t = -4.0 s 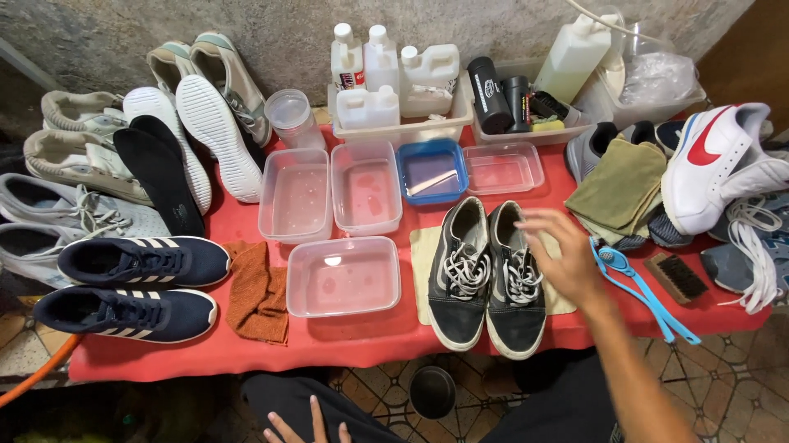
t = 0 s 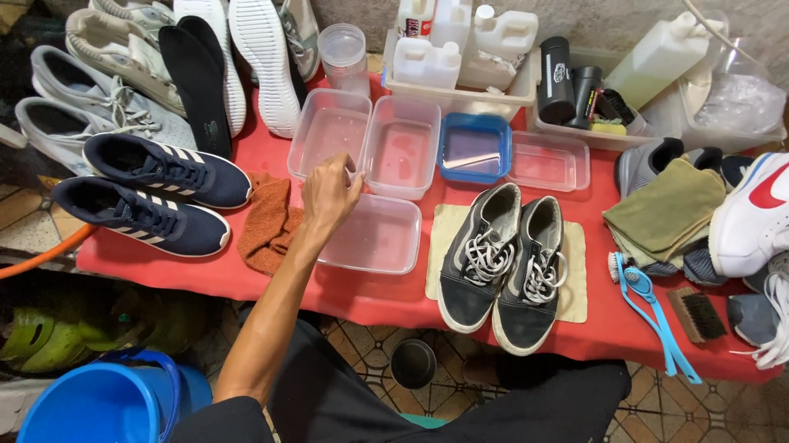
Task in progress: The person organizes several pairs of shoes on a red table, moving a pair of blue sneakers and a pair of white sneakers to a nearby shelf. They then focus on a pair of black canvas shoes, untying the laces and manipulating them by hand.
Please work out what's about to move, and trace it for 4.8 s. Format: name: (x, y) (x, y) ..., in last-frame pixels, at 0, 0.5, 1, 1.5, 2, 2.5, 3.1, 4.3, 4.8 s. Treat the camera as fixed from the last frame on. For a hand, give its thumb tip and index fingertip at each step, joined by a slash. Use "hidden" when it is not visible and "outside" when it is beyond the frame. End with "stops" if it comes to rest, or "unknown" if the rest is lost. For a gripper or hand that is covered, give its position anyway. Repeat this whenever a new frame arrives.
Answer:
pair of teal striped sneakers: hidden hidden (703, 346) (565, 316) (545, 317) (549, 329) (536, 328) (416, 301) (401, 301)
white sneaker with red swoosh: (755, 209) (755, 209) (755, 209) (755, 209) (755, 209) (755, 209) (755, 209) outside outside
left hand: (363, 177)/(351, 175) (364, 176)/(353, 173) (419, 209)/(405, 218) (558, 330)/(551, 292) (559, 344)/(561, 312) (572, 408)/(560, 324) (527, 321)/(542, 331) (401, 316)/(412, 303) (392, 314)/(401, 301)

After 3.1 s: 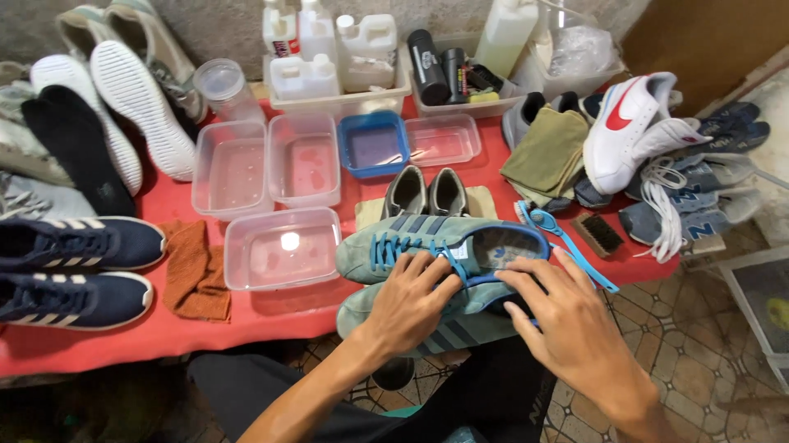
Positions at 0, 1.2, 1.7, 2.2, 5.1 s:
pair of teal striped sneakers: (446, 281) (337, 290) (323, 294) (275, 337) (76, 419)
white sneaker with red swoosh: (629, 129) (643, 125) (688, 152) (556, 221) outside
left hand: (438, 277)/(452, 282) (327, 308)/(332, 292) (318, 309)/(322, 294) (253, 341)/(255, 342) (84, 428)/(87, 437)
right hand: (507, 306)/(498, 274) (626, 141)/(669, 150) (666, 203)/(648, 165) (576, 187)/(568, 169) outside

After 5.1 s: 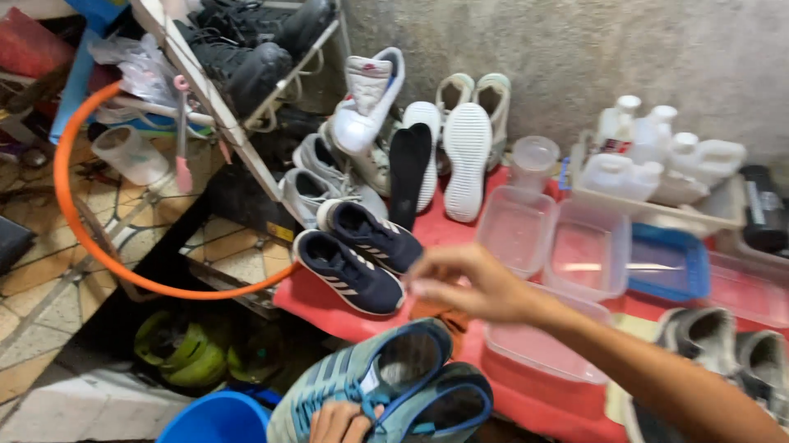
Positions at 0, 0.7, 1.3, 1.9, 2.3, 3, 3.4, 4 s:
pair of teal striped sneakers: (376, 396) outside outside outside outside outside outside hidden
left hand: (381, 409)/(377, 418) outside outside outside outside outside outside outside
right hand: (412, 289)/(407, 291) outside outside outside unknown

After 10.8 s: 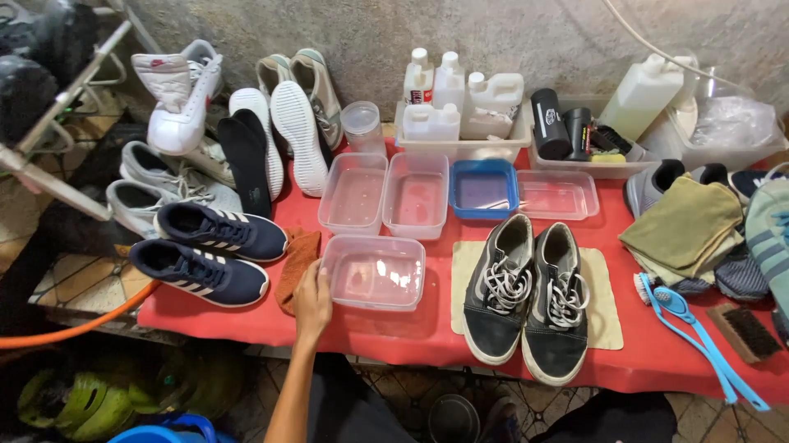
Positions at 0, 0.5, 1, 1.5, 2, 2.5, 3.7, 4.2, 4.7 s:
white lace of black canvas shoe: (566, 297) (566, 297) (566, 297) (566, 297) (563, 298) (570, 289) (554, 287) (563, 281) (568, 278)
left hand: (323, 270)/(325, 259) (328, 269)/(325, 257) (446, 330)/(450, 321) (558, 286)/(563, 280) (562, 280)/(557, 280) (572, 289)/(576, 258) (555, 289)/(553, 274) (579, 278)/(579, 252) (581, 267)/(580, 240)

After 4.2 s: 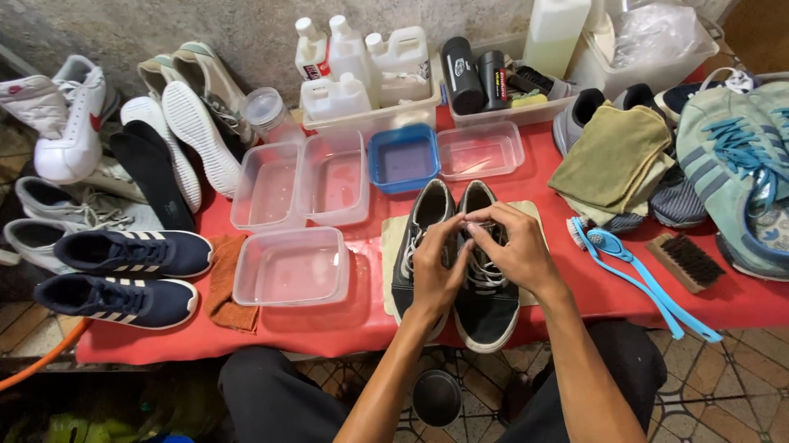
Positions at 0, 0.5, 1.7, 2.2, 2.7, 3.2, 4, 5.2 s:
left hand: (472, 240)/(465, 212) (474, 227)/(468, 199) (472, 229)/(472, 221) (462, 221)/(456, 215) (471, 228)/(466, 220) (460, 228)/(464, 225) (448, 225)/(442, 212) (454, 228)/(450, 192)
right hand: (467, 226)/(464, 221) (481, 216)/(481, 197) (478, 229)/(478, 222) (475, 220)/(499, 217) (473, 226)/(475, 224) (475, 222)/(477, 225) (483, 216)/(483, 215) (479, 228)/(474, 200)

